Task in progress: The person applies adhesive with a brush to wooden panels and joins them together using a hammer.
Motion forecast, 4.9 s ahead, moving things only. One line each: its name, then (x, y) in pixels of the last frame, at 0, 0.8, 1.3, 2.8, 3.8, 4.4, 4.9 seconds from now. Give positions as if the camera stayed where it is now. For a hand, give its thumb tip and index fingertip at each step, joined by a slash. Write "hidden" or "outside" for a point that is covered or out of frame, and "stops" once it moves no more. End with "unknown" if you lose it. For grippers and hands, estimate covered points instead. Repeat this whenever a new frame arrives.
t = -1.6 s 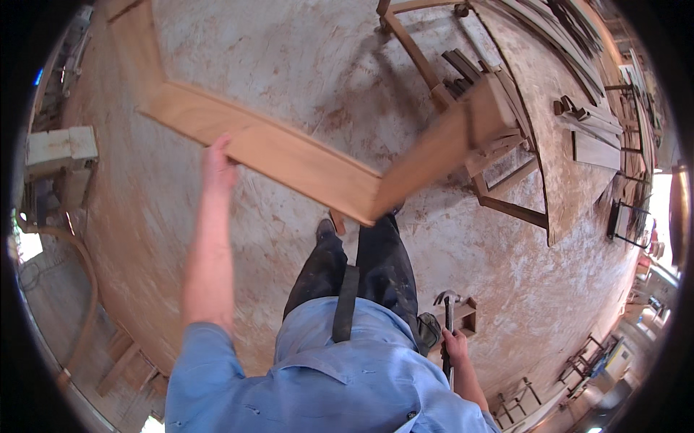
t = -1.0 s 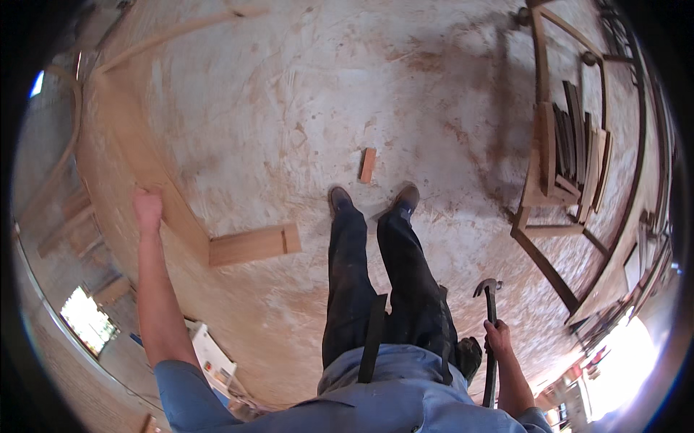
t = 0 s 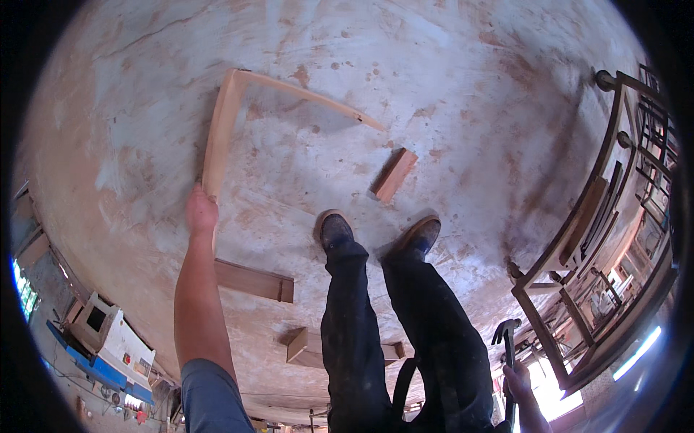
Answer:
three-sided wooden frame: (214, 168) (262, 218) (262, 218) hidden hidden hidden hidden
black-handled claw hammer: (510, 360) (555, 423) (579, 381) stops
flat wooden plank: (609, 348) (609, 348) (609, 348) (618, 367) hidden hidden hidden
left hand: (210, 197)/(204, 190) (221, 282)/(227, 288) outside/(330, 356) (665, 279)/(662, 255) unknown
right hand: (505, 369)/(507, 373) (532, 423)/(529, 418) (566, 375)/(561, 375) (622, 351)/(620, 350) unknown

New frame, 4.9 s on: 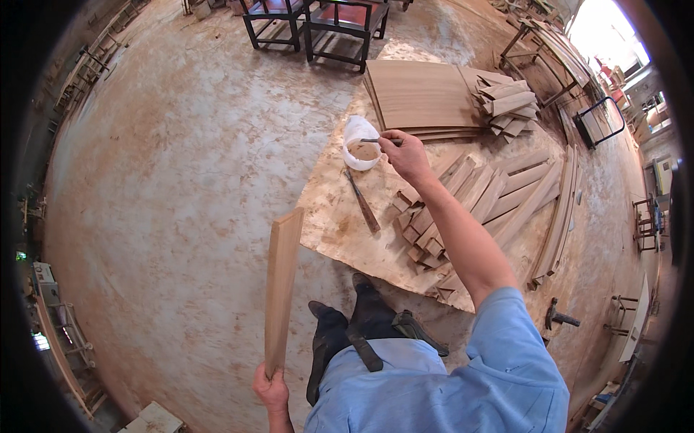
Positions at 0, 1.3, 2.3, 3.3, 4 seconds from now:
flat wooden plank: (281, 290) (291, 303) (274, 316) (271, 315) (276, 311)
thin dark-handled glue brush: (380, 141) (333, 189) (332, 202) (323, 214) (312, 235)
left hand: (279, 368)/(272, 362) (288, 375)/(283, 372) (285, 382)/(282, 378) (282, 381)/(279, 379) (279, 380)/(272, 376)
right hand: (381, 140)/(381, 139) (358, 164)/(355, 175) (349, 184)/(347, 192) (341, 202)/(332, 209) (331, 232)/(321, 233)

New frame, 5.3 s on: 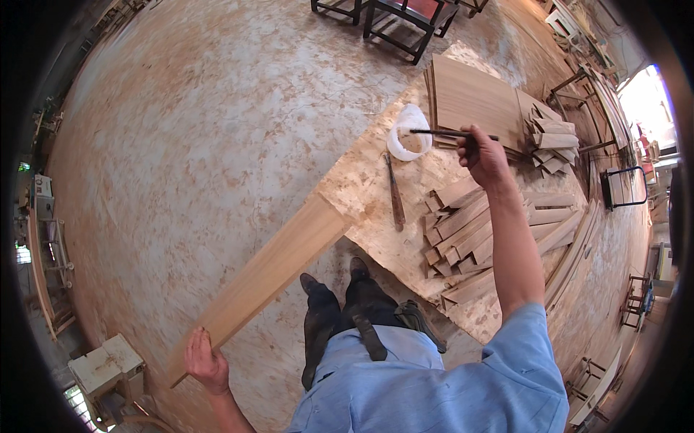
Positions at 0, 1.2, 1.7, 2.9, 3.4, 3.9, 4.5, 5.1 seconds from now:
flat wooden plank: (262, 279) (263, 296) (267, 302) (216, 275) (215, 279) (219, 289) (227, 298) (224, 282)
thin dark-handled glue brush: (447, 133) (381, 175) (379, 180) (455, 131) (373, 213) (356, 209) (352, 188) (356, 218)
left hand: (208, 345)/(204, 332) (210, 354)/(205, 343) (214, 357)/(210, 344) (188, 314)/(191, 307) (188, 316)/(191, 309) (194, 326)/(196, 318) (202, 328)/(203, 320) (197, 315)/(200, 310)
right hand: (474, 124)/(464, 130) (389, 152)/(390, 166) (382, 158)/(385, 172) (476, 123)/(467, 127) (387, 193)/(381, 204) (362, 189)/(365, 202) (357, 172)/(358, 186) (377, 190)/(368, 205)

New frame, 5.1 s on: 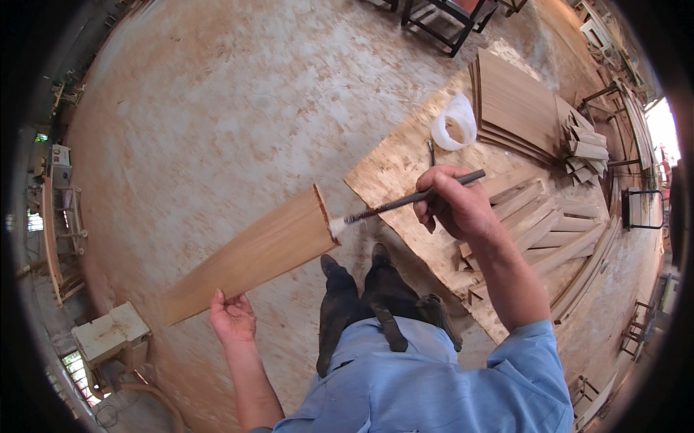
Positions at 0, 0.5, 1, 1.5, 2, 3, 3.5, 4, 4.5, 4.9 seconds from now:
flat wooden plank: (249, 257) (261, 256) (265, 256) (264, 253) (227, 257) (186, 281) (188, 284) (197, 294) (197, 288) (197, 284)
thin dark-handled glue brush: (408, 200) (371, 207) (374, 208) (373, 219) (490, 136) (436, 204) (392, 231) (384, 207) (394, 235) (396, 239)
left hand: (217, 289)/(221, 284) (234, 291)/(239, 286) (238, 292)/(243, 287) (237, 288)/(242, 283) (197, 299)/(201, 287) (135, 259)/(142, 277) (138, 263)/(142, 274) (140, 269)/(143, 272) (147, 261)/(152, 278) (149, 259)/(153, 269)
right hand: (432, 174)/(421, 188) (406, 191)/(389, 198) (406, 195)/(391, 201) (410, 205)/(393, 211) (499, 133)/(492, 135) (482, 171)/(463, 186) (417, 197)/(408, 215) (400, 184)/(395, 197) (410, 210)/(404, 222) (415, 208)/(409, 224)

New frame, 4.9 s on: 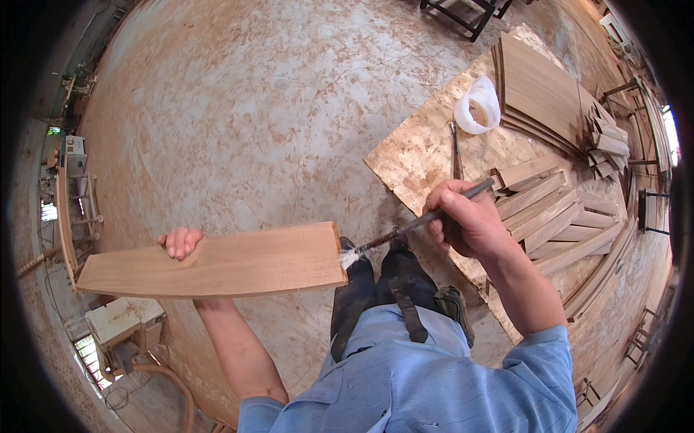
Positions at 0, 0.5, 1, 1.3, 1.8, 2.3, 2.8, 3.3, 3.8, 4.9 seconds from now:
black-handled claw hammer: (556, 369) (556, 369) (556, 369) (556, 369) (556, 369) (556, 369) (548, 359) (565, 351) (481, 393) (407, 378)
flat wooden plank: (210, 265) (213, 262) (200, 249) (192, 229) (208, 264) (255, 301) (312, 384) (358, 417) (400, 421) (395, 384)
thin dark-handled glue brush: (418, 222) (415, 201) (536, 132) (498, 115) (498, 115) (498, 115) hidden hidden hidden hidden
left hand: (162, 240)/(166, 250) (166, 235)/(169, 244) (171, 235)/(179, 237) (162, 245)/(177, 223) (188, 271)/(218, 263) (200, 318)/(201, 292) (318, 405)/(308, 399) (370, 427)/(363, 426) (410, 428)/(407, 428) (402, 392)/(397, 390)
right hand: (439, 191)/(431, 207) (426, 178)/(421, 193) (549, 122)/(542, 132) (529, 114)/(517, 117) (583, 280)/(579, 274) (551, 355)/(556, 353) (547, 368)/(552, 362) (563, 364)/(567, 363) (479, 385)/(484, 382) (415, 381)/(415, 376)

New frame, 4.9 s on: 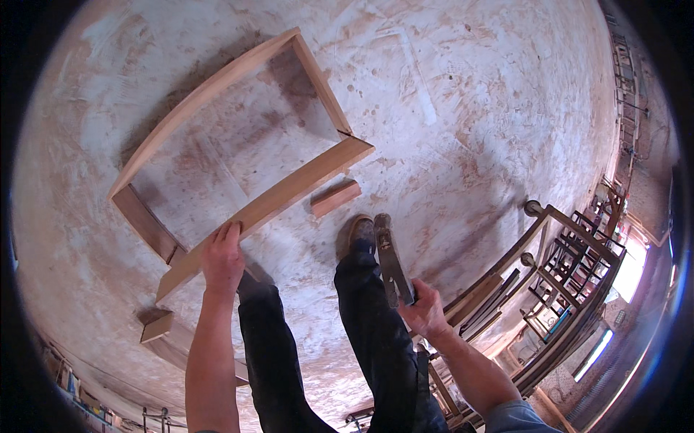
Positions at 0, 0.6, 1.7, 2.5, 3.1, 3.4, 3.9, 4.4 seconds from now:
black-handled claw hammer: (399, 276) (400, 258) (399, 204) (398, 189) (321, 174) (307, 177) (302, 172) (308, 169)
flat wooden plank: (258, 212) (259, 205) (262, 205) (251, 213) (230, 227) stops
left hand: (232, 241)/(237, 224) (231, 235)/(233, 218) (232, 235)/(236, 219) (240, 234)/(244, 220) (250, 224)/(248, 221) (252, 220)/(249, 217) (257, 217)/(254, 216) (257, 217)/(255, 214)
right hand: (394, 298)/(402, 290) (391, 281)/(400, 276) (389, 211)/(391, 219) (397, 202)/(398, 211) (325, 189)/(326, 171) (315, 189)/(314, 166) (312, 183)/(314, 160) (319, 184)/(321, 164)

